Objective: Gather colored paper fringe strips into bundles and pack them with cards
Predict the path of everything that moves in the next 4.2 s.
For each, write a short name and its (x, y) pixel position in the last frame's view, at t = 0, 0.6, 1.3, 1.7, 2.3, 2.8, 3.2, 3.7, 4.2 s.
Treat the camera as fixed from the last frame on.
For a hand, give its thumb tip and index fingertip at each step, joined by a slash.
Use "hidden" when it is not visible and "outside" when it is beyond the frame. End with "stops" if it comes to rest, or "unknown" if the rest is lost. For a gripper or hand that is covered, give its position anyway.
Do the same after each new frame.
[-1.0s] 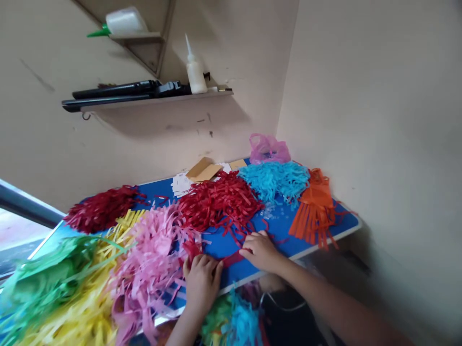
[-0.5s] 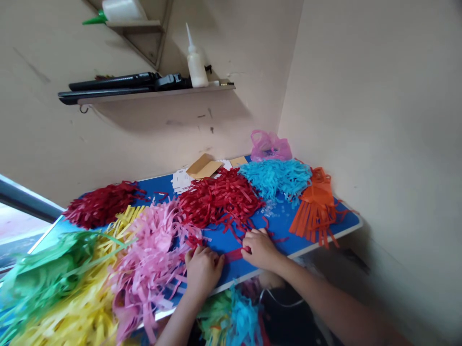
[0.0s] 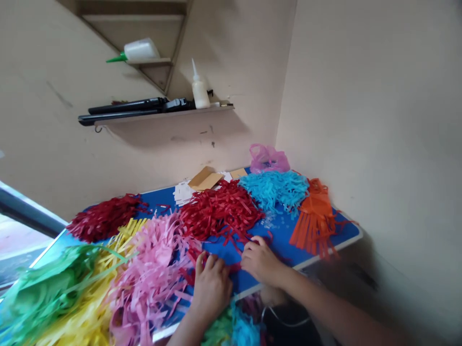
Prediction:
red paper fringe bundle: (235, 268) (236, 267) (237, 263) (234, 264) (236, 266) (236, 288) (243, 306) (247, 327) (229, 324)
left hand: (229, 272)/(231, 270) (225, 272)/(225, 276) (228, 272)/(235, 269) (229, 268)/(232, 270) (226, 270)/(236, 269) (229, 280)/(233, 279) (235, 306)/(241, 302) (233, 322)/(236, 314) (226, 299)/(229, 304)
right hand: (241, 266)/(244, 268) (249, 262)/(255, 262) (243, 258)/(245, 263) (238, 263)/(239, 264) (242, 262)/(242, 262) (241, 282)/(240, 282) (242, 312)/(247, 308) (246, 291)/(249, 288) (280, 235)/(275, 236)

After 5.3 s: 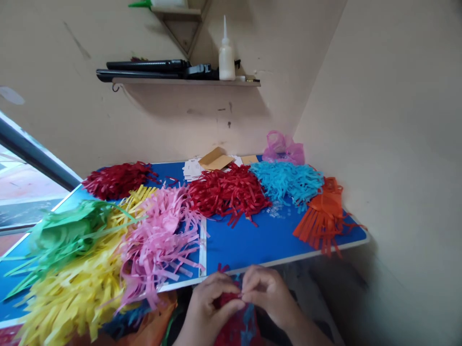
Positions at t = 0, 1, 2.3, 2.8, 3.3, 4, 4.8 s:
red paper fringe bundle: (231, 317) (241, 319) (236, 307) (227, 311) (242, 324) (230, 328) (223, 329)
white string: hidden hidden hidden (260, 287) (252, 298) (289, 269) (234, 285)
left hand: (245, 303)/(241, 296) (241, 303)/(247, 303) (243, 297)/(247, 303) (231, 301)/(223, 315) (252, 301)/(249, 309) (237, 292)/(233, 303) (223, 291)/(219, 290)
right hand: (240, 300)/(245, 299) (249, 298)/(248, 306) (254, 292)/(252, 302) (268, 282)/(267, 289) (262, 295)/(261, 308) (364, 234)/(353, 237) (237, 287)/(240, 310)

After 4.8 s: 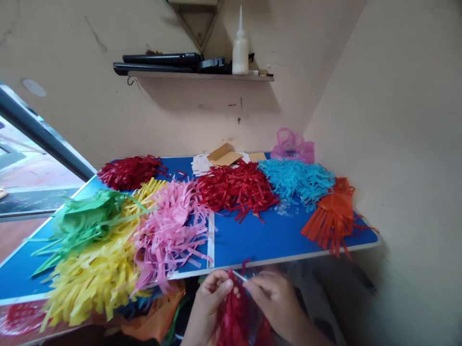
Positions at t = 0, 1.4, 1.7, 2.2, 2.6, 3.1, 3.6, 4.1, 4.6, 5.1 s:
red paper fringe bundle: (232, 317) (209, 299) stops
pink paper fringe bundle: hidden hidden (171, 221) (164, 225) (161, 226) (164, 219) (153, 222) (168, 155) (234, 226) (235, 231)
left hand: (233, 281)/(228, 281) (214, 261)/(217, 259) (170, 242)/(174, 238) (150, 257)/(153, 255) (143, 260)/(146, 259) (166, 223)/(165, 215) (128, 209)/(131, 210) (171, 189)/(179, 183) (228, 242)/(238, 238) (234, 248)/(245, 243)
right hand: (246, 279)/(248, 301) (310, 277)/(311, 273) (241, 254)/(239, 260) (180, 220)/(179, 222) (180, 221)/(180, 222) (172, 218)/(173, 218) (169, 246)/(176, 234) (184, 234)/(178, 234) (298, 217)/(298, 210) (268, 240)/(258, 220)

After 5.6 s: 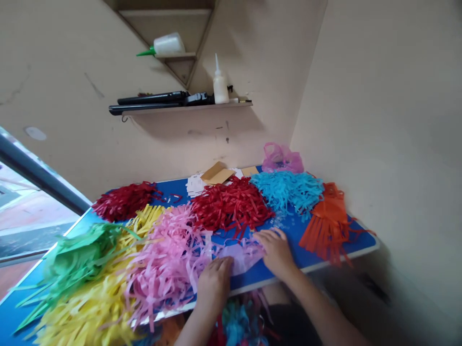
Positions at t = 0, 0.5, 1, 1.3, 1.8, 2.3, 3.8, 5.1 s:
pink paper fringe bundle: (237, 258) (236, 266) (234, 267) (231, 268) (232, 267) (230, 266) (228, 260) (232, 260)
left hand: (222, 271)/(233, 261) (230, 278)/(236, 274) (223, 264)/(222, 272) (221, 263)/(219, 270) (217, 263)/(218, 258) (218, 261)/(218, 258) (218, 261)/(218, 270) (217, 268)/(224, 268)
right hand: (263, 251)/(253, 239) (247, 268)/(243, 273) (238, 259)/(245, 265) (234, 255)/(243, 262) (236, 254)/(241, 260) (235, 253)/(242, 259) (239, 251)/(242, 255) (243, 257)/(245, 260)

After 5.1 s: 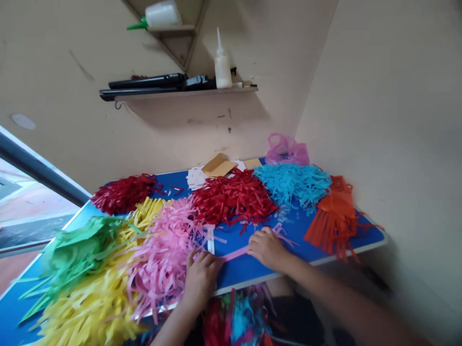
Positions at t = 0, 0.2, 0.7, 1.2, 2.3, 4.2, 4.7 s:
pink paper fringe bundle: (235, 254) (237, 254) (238, 252) (235, 252) (238, 256) (247, 316) (241, 328)
left hand: (220, 262)/(227, 262) (223, 258)/(224, 262) (223, 258)/(230, 258) (230, 254)/(233, 257) (224, 258)/(235, 259) (240, 286)/(239, 291) (237, 299)/(239, 300)
right hand: (246, 251)/(248, 253) (249, 247)/(251, 250) (246, 248)/(245, 246) (237, 253)/(238, 250) (245, 252)/(245, 254) (288, 231)/(282, 231) (239, 289)/(241, 285)

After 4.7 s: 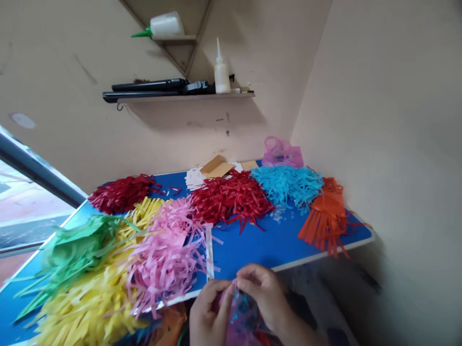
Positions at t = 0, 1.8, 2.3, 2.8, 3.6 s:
pink paper fringe bundle: (237, 315) (244, 319) (186, 326) (243, 331) (228, 333)
white string: hidden hidden (270, 316) (281, 277) (237, 293)
left hand: (233, 290)/(235, 291) (243, 302)/(250, 303) (182, 301)/(178, 296) (248, 287)/(243, 298) (226, 287)/(225, 283)
right hand: (236, 279)/(237, 277) (251, 295)/(251, 305) (293, 321)/(293, 332) (335, 267)/(323, 266) (244, 282)/(243, 299)

